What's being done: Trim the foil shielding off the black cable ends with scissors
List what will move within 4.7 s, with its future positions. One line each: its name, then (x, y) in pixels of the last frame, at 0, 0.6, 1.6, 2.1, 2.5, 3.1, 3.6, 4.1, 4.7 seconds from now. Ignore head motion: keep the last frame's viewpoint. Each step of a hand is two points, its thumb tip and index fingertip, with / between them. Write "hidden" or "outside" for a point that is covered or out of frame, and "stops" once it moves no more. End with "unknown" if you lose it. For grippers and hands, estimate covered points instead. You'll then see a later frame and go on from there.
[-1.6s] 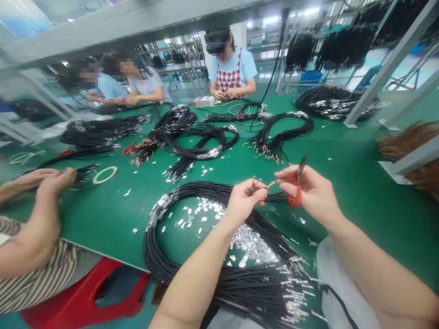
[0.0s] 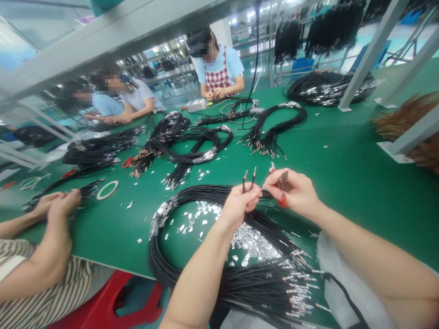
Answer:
red-handled scissors: (283, 190) (281, 185) (274, 199) (282, 194) (272, 195) (283, 202) (287, 198) (285, 196) (276, 198)
bunch of black cable ends: (250, 187) (251, 192) (241, 187) (233, 185) (249, 193) (249, 193) (234, 185) (235, 185) (240, 188)
left hand: (263, 189)/(260, 195) (261, 189)/(261, 196) (254, 183)/(252, 188) (250, 181)/(248, 186) (264, 192)/(259, 200) (261, 207)/(261, 209) (249, 183)/(249, 184) (253, 187)/(252, 185) (255, 186)/(256, 187)
right hand: (266, 187)/(271, 187) (265, 183)/(272, 179) (257, 197)/(262, 189) (265, 187)/(264, 181) (266, 195)/(265, 199) (268, 204)/(272, 203) (263, 193)/(277, 189) (261, 195)/(270, 190) (256, 195)/(270, 189)

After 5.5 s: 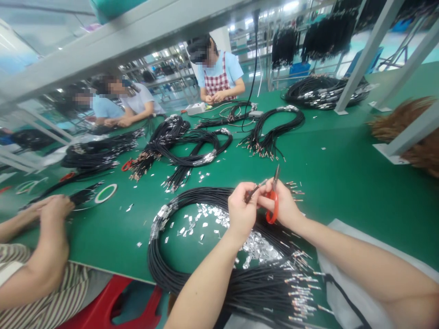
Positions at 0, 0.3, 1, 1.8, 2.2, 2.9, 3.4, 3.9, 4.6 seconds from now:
red-handled scissors: (274, 197) (275, 196) (273, 208) (277, 207) (271, 195) (272, 202) (272, 201) (283, 184) (294, 166)
bunch of black cable ends: (250, 194) (246, 191) (224, 186) (234, 186) (236, 186) (234, 187) (236, 187) (239, 189) (235, 185)
left hand: (258, 189)/(258, 192) (260, 189)/(259, 194) (246, 184)/(244, 191) (253, 186)/(252, 185) (255, 187)/(251, 189) (254, 188)/(253, 189) (255, 187)/(253, 189) (257, 187)/(258, 189) (253, 186)/(250, 192)
right hand: (253, 197)/(269, 190) (254, 196)/(269, 188) (256, 207)/(259, 215) (263, 204)/(268, 197) (265, 192)/(271, 186) (271, 192)/(274, 194) (276, 190)/(274, 193) (266, 184)/(268, 172) (287, 164)/(287, 160)

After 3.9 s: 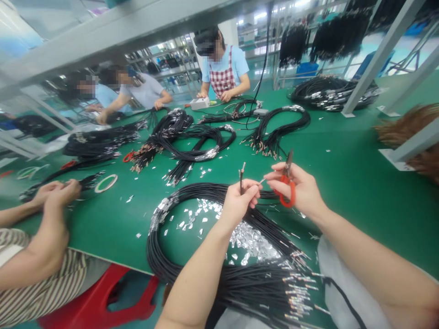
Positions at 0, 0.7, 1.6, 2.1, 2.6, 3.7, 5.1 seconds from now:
red-handled scissors: (287, 184) (299, 166) (281, 186) (282, 191) (280, 185) (286, 192) (285, 192)
bunch of black cable ends: (242, 186) (238, 181) (256, 187) (250, 186) (249, 186) (232, 180) (250, 191)
left hand: (260, 185)/(261, 187) (257, 183)/(253, 190) (268, 191)/(263, 192) (266, 189)/(264, 198) (264, 187)/(262, 191) (251, 179)/(249, 181) (263, 192)/(261, 195)
right hand: (270, 182)/(272, 170) (291, 164)/(291, 160) (267, 185)/(271, 178) (270, 189)/(272, 187) (267, 183)/(272, 179) (273, 181)/(269, 175) (268, 196)/(272, 186)

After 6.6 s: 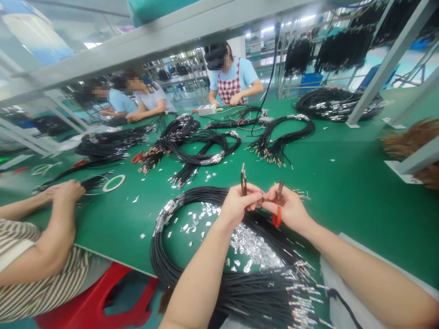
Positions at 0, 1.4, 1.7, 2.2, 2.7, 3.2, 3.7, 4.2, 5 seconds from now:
red-handled scissors: (278, 207) (281, 221) (280, 196) (282, 209) (286, 223) (277, 217) (282, 221) (290, 191) (301, 194)
bunch of black cable ends: (244, 187) (240, 187) (245, 188) (258, 196) (239, 183) (240, 188) (245, 194) (254, 190) (268, 204)
left hand: (264, 194)/(261, 194) (254, 185)/(250, 187) (260, 190)/(258, 190) (272, 204)/(273, 206) (255, 185)/(251, 190) (254, 186)/(252, 193) (254, 189)/(254, 198) (266, 192)/(262, 181) (275, 202)/(279, 207)
right hand: (259, 205)/(270, 201) (263, 212)/(270, 222) (265, 197)/(272, 188) (269, 200)/(269, 198) (267, 217)/(273, 222) (260, 207)/(267, 220) (268, 201)/(270, 218) (285, 183)/(284, 183) (285, 188)/(289, 184)

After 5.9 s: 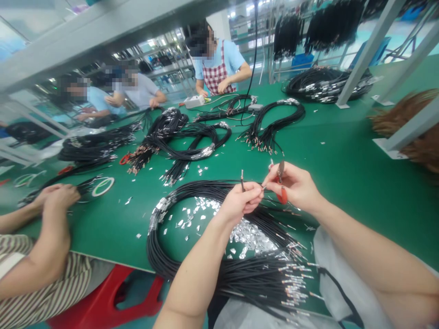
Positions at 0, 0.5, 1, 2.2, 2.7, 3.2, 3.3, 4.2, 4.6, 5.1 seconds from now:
red-handled scissors: (282, 186) (274, 192) (275, 196) (270, 197) (277, 192) (279, 192) (279, 194) (272, 200) (270, 198) (277, 199)
bunch of black cable ends: (244, 187) (235, 183) (239, 185) (251, 198) (245, 201) (244, 189) (245, 193) (242, 187) (241, 190) (233, 187)
left hand: (265, 189)/(261, 197) (253, 179)/(252, 180) (254, 180)/(252, 181) (257, 202)/(257, 208) (260, 197)/(263, 200) (255, 187)/(254, 193) (258, 191)/(256, 198) (252, 180)/(252, 182) (251, 182)/(252, 184) (246, 181)/(248, 187)
right hand: (264, 184)/(269, 181) (262, 192)/(269, 187) (262, 194)/(269, 186) (263, 201)/(267, 210) (262, 196)/(269, 186) (266, 192)/(275, 197) (265, 191)/(275, 196) (249, 198)/(264, 191) (249, 197)/(265, 190) (254, 198)/(258, 198)

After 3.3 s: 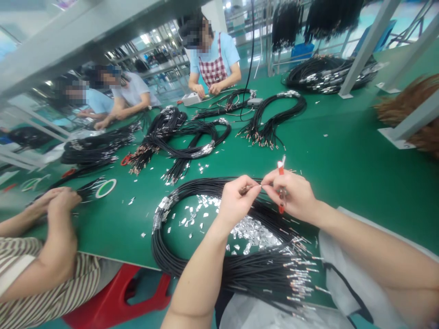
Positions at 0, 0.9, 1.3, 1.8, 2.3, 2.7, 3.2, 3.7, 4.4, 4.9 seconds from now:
red-handled scissors: (282, 189) (275, 195) (273, 193) (281, 195) (278, 201) (273, 185) (268, 188) (274, 180) (282, 188) (284, 190)
bunch of black cable ends: (247, 189) (244, 183) (243, 186) (235, 183) (233, 184) (238, 182) (243, 184) (244, 183) (235, 184) (235, 186)
left hand: (261, 186)/(259, 193) (254, 176)/(254, 178) (253, 177)/(254, 179) (248, 176)/(250, 183) (243, 180)/(243, 190) (247, 175)/(246, 178) (258, 182)/(254, 172) (259, 176)/(260, 188) (252, 178)/(252, 187) (253, 179)/(249, 189)
right hand: (268, 187)/(277, 191) (251, 194)/(266, 187) (251, 192)/(267, 185) (257, 193)/(261, 194) (257, 193)/(264, 208) (258, 189)/(265, 187) (252, 192)/(261, 185) (268, 174)/(266, 178) (269, 185)/(276, 180) (271, 185)/(277, 180)

